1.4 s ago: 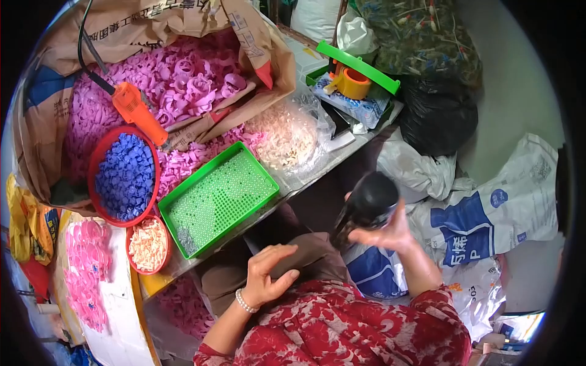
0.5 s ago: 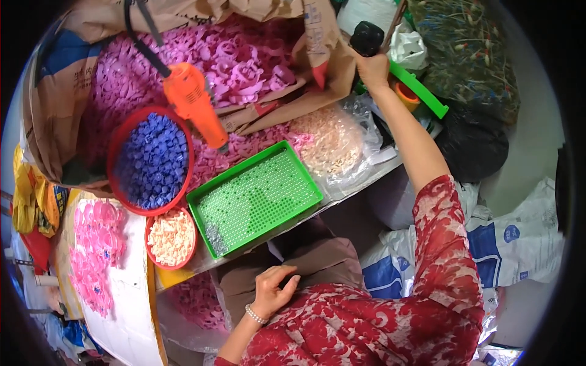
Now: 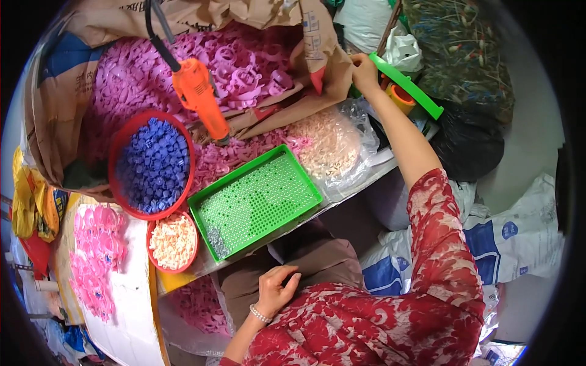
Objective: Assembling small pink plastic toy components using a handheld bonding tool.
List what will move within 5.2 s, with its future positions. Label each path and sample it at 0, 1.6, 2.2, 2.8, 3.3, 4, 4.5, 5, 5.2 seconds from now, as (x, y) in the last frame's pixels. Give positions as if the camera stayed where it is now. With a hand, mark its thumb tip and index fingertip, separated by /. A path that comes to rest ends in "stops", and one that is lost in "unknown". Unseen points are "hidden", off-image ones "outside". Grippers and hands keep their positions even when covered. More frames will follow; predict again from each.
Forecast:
orange electric screwdriver: (201, 99) (201, 99) (213, 113) (238, 156) (242, 153) (241, 150) (243, 149) (240, 157) (239, 157)
pink plastic toy shell with blue insert: hidden (101, 258) (101, 258) (101, 258) (101, 258) (102, 252) (93, 259) (125, 276) (155, 263)
left hand: (297, 275)/(295, 269) (290, 270)/(288, 263) (263, 277)/(258, 270) (98, 257)/(95, 255) (111, 256)/(108, 251) (120, 259)/(115, 255) (116, 259)/(107, 255) (166, 273)/(154, 254) (196, 266)/(185, 243)
right hand: (343, 61)/(349, 61) (300, 81)/(298, 61) (214, 128)/(210, 115) (241, 169)/(231, 144) (242, 165)/(234, 142) (241, 166)/(233, 143) (243, 165)/(236, 142) (239, 172)/(233, 150) (238, 178)/(232, 152)

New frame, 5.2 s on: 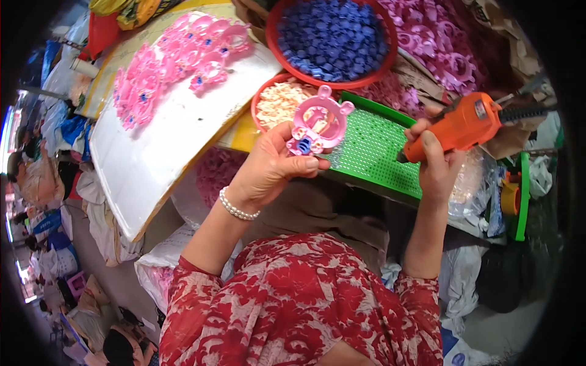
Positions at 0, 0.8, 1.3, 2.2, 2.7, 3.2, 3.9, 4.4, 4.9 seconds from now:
orange electric screwdriver: (454, 127) (460, 128) (454, 130) (462, 135) (451, 131) (448, 139) (448, 137) (466, 208) (445, 221)
pink plastic toy shell with blue insert: (319, 123) (398, 143) (394, 152) (351, 149) (352, 175) (352, 185) (351, 184) (349, 185) hidden
left hand: (319, 158)/(318, 127) (381, 175)/(371, 151) (384, 171)/(382, 152) (334, 166)/(344, 151) (344, 186)/(351, 177) (346, 206)/(353, 188) (344, 213)/(349, 186) (349, 211)/(351, 189) unknown
right hand: (425, 132)/(430, 109) (414, 136)/(430, 115) (409, 143)/(425, 119) (425, 141)/(433, 118) (430, 130)/(419, 113) (441, 145)/(417, 116) (443, 144)/(418, 115) (485, 247)/(444, 155) (453, 268)/(412, 176)

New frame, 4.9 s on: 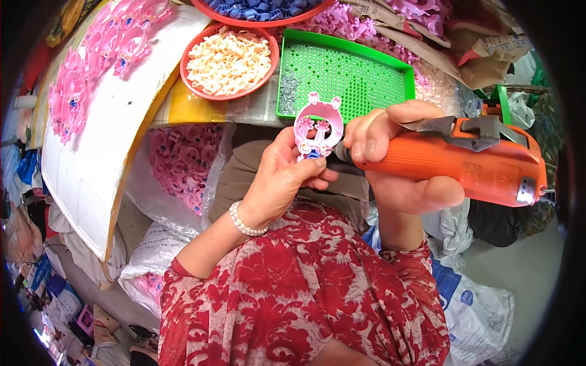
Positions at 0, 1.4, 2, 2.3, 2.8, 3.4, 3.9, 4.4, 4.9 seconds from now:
orange electric screwdriver: (449, 157) (435, 83) (421, 78) (419, 77) (461, 161) (427, 171) (416, 192) (453, 174) (436, 140)
pink plastic toy shell with blue insert: hidden (335, 165) (334, 160) (335, 159) (333, 152) (327, 148) (326, 142) (313, 159) hidden
right hand: (469, 217)/(399, 103) (436, 95)/(386, 53) (417, 86)/(376, 53) (421, 85)/(376, 52) (490, 212)/(432, 93) (444, 207)/(375, 116) (411, 220)/(357, 141) (474, 215)/(430, 114) (442, 161)/(389, 93)

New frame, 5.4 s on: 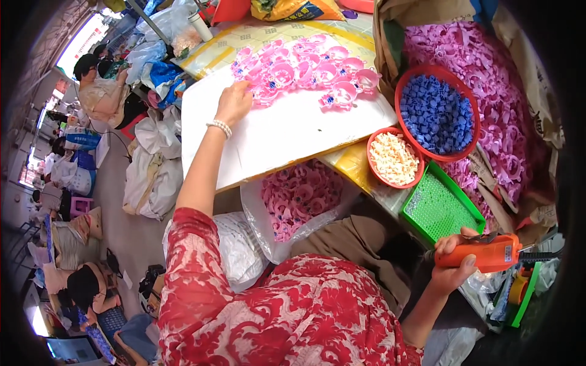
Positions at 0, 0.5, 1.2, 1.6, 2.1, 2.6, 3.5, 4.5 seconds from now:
orange electric screwdriver: (480, 253) (479, 251) (483, 253) (498, 235) (486, 231) (483, 226) (491, 228) (478, 257)
pink plastic toy shell with blue insert: (262, 95) (261, 96) (238, 128) (234, 137) (282, 155) (385, 233) (402, 228) (409, 230)
left hand: (251, 90)/(251, 83) (259, 95)/(257, 96) (234, 129)/(229, 128) (229, 147)/(231, 140) (280, 162)/(284, 150) (380, 256)/(392, 238) (401, 249)/(405, 235) (408, 251)/(411, 238)
right hand: (475, 259)/(467, 227) (473, 256)/(469, 227) (477, 255)/(472, 228) (487, 236)/(482, 214) (478, 234)/(469, 205) (477, 231)/(469, 202) (490, 234)/(474, 200) (480, 280)/(465, 220)

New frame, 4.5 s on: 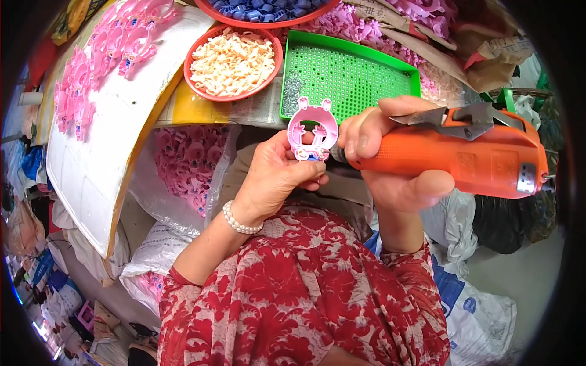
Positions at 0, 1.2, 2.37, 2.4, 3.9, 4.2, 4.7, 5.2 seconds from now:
orange electric screwdriver: (444, 154) (448, 101) (451, 102) (454, 104) (424, 93) (440, 99) (421, 90) (421, 89)
pink plastic toy shell with blue insert: (312, 132) (327, 164) (323, 158) (324, 158) hidden (316, 159) stops
left hand: (324, 164)/(319, 142) (326, 194)/(330, 169) (323, 186)/(326, 168) (323, 186)/(326, 167) unknown
right hand: (464, 199)/(386, 91) (462, 124)/(397, 63) (462, 122)/(399, 62) (464, 125)/(400, 62) (413, 104)/(378, 68) (436, 113)/(389, 67) (406, 100)/(375, 67) (406, 99)/(374, 67)

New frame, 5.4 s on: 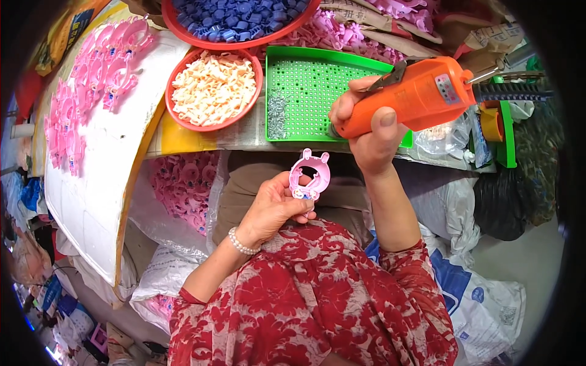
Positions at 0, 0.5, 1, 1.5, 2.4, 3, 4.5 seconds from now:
orange electric screwdriver: (407, 98) (419, 99) (434, 195) (408, 195) (435, 183) (422, 155) (424, 103)
pink plastic toy shell with blue insert: (310, 177) (310, 177) (316, 175) (315, 174) (298, 190) hidden hidden
pink plastic toy shell with blue insert: (77, 156) (77, 156) (77, 156) (77, 156) (77, 156) (77, 156) (212, 197)
right hand: (390, 114)/(355, 77) (408, 116)/(364, 74) (455, 242)/(372, 134) (411, 233)/(337, 145) (472, 230)/(407, 122) (438, 186)/(378, 108) (426, 128)/(365, 76)

